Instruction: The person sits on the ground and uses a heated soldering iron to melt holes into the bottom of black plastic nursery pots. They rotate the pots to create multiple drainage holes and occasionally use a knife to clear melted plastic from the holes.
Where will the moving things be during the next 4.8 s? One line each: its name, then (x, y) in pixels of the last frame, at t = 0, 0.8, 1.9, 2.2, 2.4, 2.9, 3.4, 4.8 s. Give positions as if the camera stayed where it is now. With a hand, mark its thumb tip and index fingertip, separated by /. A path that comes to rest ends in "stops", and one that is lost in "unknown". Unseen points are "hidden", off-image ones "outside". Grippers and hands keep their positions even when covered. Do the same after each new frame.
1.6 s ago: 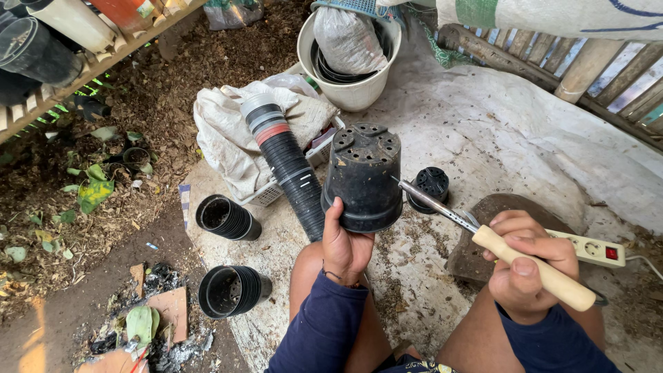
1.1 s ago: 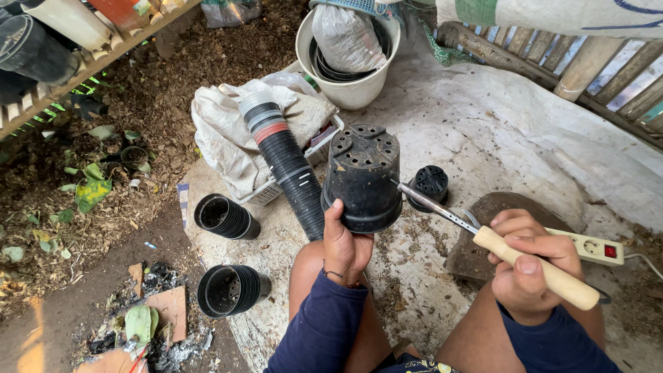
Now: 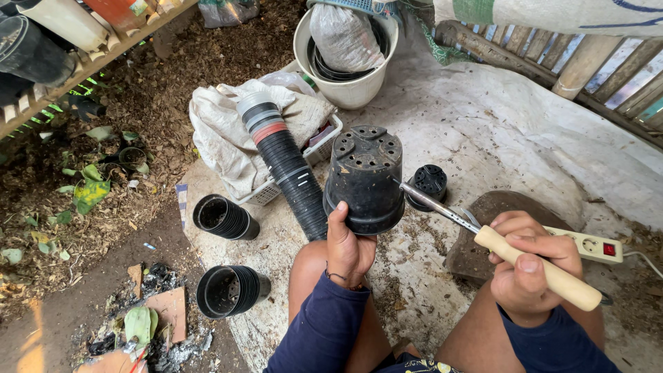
soldering iron with wooden handle: (497, 243) (495, 242) (493, 239) (495, 241) (488, 241) (525, 232) (534, 201) (560, 194)
scuffed black plastic nursery pot: (366, 179) (366, 179) (362, 176) (363, 177) (365, 177) (365, 180) (362, 183) (378, 203)
left hand: (342, 201)/(354, 182) (342, 200)/(355, 182) (340, 199)/(353, 180) (340, 199)/(355, 180) (340, 198)/(355, 179) (331, 195)/(355, 178) stops
right hand: (531, 257)/(523, 242) (527, 256)/(523, 241) (521, 254)/(520, 237) (524, 257)/(521, 239) (518, 252)/(518, 238) (586, 250)/(563, 233) (603, 213)/(562, 216) (635, 205)/(591, 211)

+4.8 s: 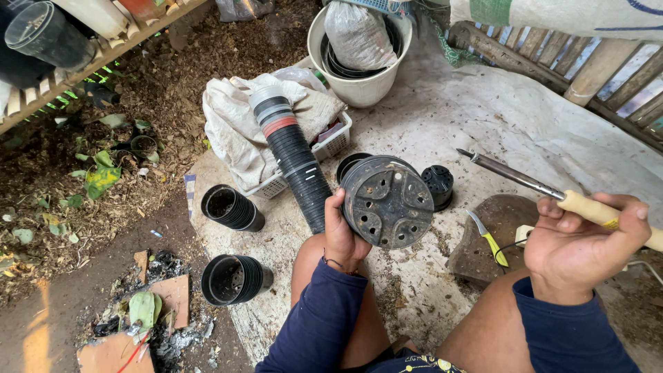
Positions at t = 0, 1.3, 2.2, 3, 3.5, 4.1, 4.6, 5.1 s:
soldering iron with wooden handle: (568, 200) (575, 249) (532, 264) (568, 226) (564, 214) (603, 192) (624, 188) outside
scuffed black plastic nursery pot: (386, 202) (384, 213) (381, 203) (375, 201) (362, 197) (373, 185) (451, 150) (493, 169)
left hand: (340, 190)/(364, 178) (330, 208)/(344, 177) (331, 207)/(340, 180) (325, 205)/(336, 177) (311, 201)/(324, 171) (342, 187)/(343, 166) (439, 143)/(438, 135) (468, 158)/(477, 161)
right hand: (641, 214)/(597, 219) (654, 278)/(600, 272) (622, 286)/(585, 258) (652, 261)/(596, 253) (636, 239)/(609, 239) outside/(659, 210) outside outside

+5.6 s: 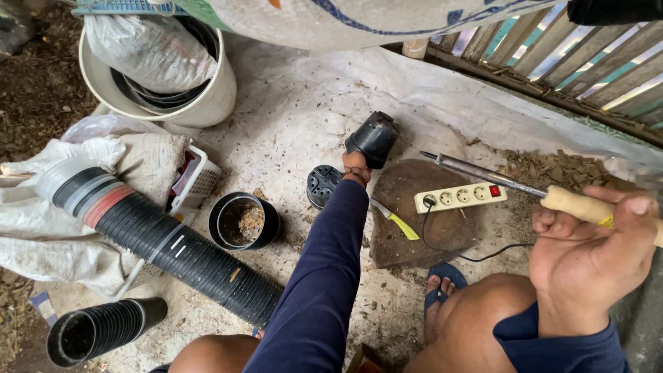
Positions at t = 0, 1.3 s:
soldering iron with wooden handle: (549, 197) (478, 142)
scuffed black plastic nursery pot: (373, 139) (350, 167)
left hand: (357, 142)/(350, 137) (248, 236)/(250, 235)
right hand: (635, 218)/(594, 214) (535, 164)/(511, 174)

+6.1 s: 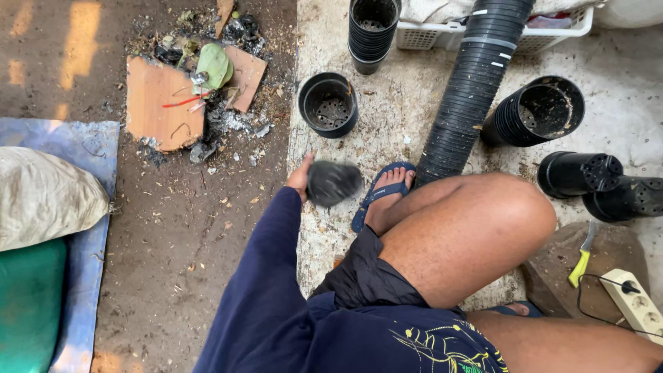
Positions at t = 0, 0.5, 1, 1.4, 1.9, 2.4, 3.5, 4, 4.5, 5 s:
black plastic nursery pot: (334, 183) (327, 166) (403, 117) outside outside outside outside outside outside outside
left hand: (308, 142)/(320, 156) (287, 131)/(312, 140) (356, 45)/(377, 71) outside/(651, 98) outside outside outside outside outside outside

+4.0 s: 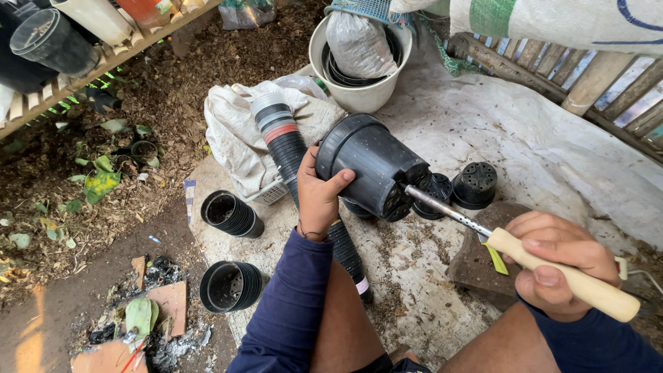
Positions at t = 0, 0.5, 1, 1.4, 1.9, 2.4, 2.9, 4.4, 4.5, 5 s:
soldering iron with wooden handle: (504, 241) (504, 238) (502, 230) (503, 228) (525, 233) (519, 235) (508, 237) (535, 241) (531, 241) (520, 242)
left hand: (351, 170)/(337, 155) (352, 169)/(337, 151) (352, 162)/(338, 146) (353, 162)/(340, 146) (334, 157)/(330, 140) (343, 161)/(336, 144) stops
right hand: (536, 262)/(538, 239) (543, 265)/(541, 235) (537, 251)/(536, 229) (538, 249)/(538, 226) (569, 255)/(570, 231) (547, 257)/(557, 232) (536, 257)/(539, 237) (557, 265)/(569, 243) (561, 261)/(565, 239) (553, 263)/(553, 242)

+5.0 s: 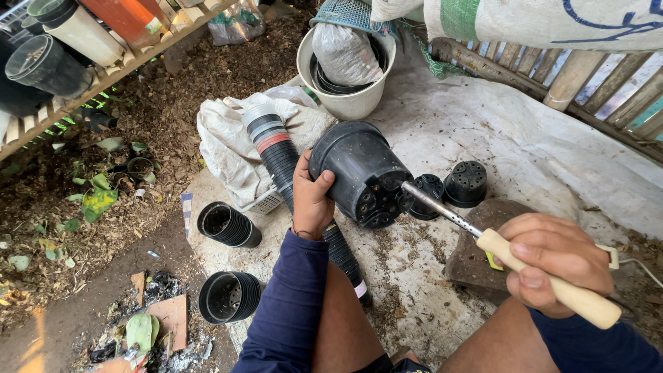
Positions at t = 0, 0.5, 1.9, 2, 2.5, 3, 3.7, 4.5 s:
soldering iron with wooden handle: (495, 243) (502, 240) (496, 242) (495, 241) (505, 237) (520, 241) (494, 254) (503, 249)
right hand: (527, 262)/(526, 242) (529, 258)/(534, 241) (522, 256)/(523, 240) (520, 259)/(524, 242) (537, 248)/(538, 239) (555, 251)/(562, 244) (517, 270)/(518, 256) (531, 262)/(535, 251)

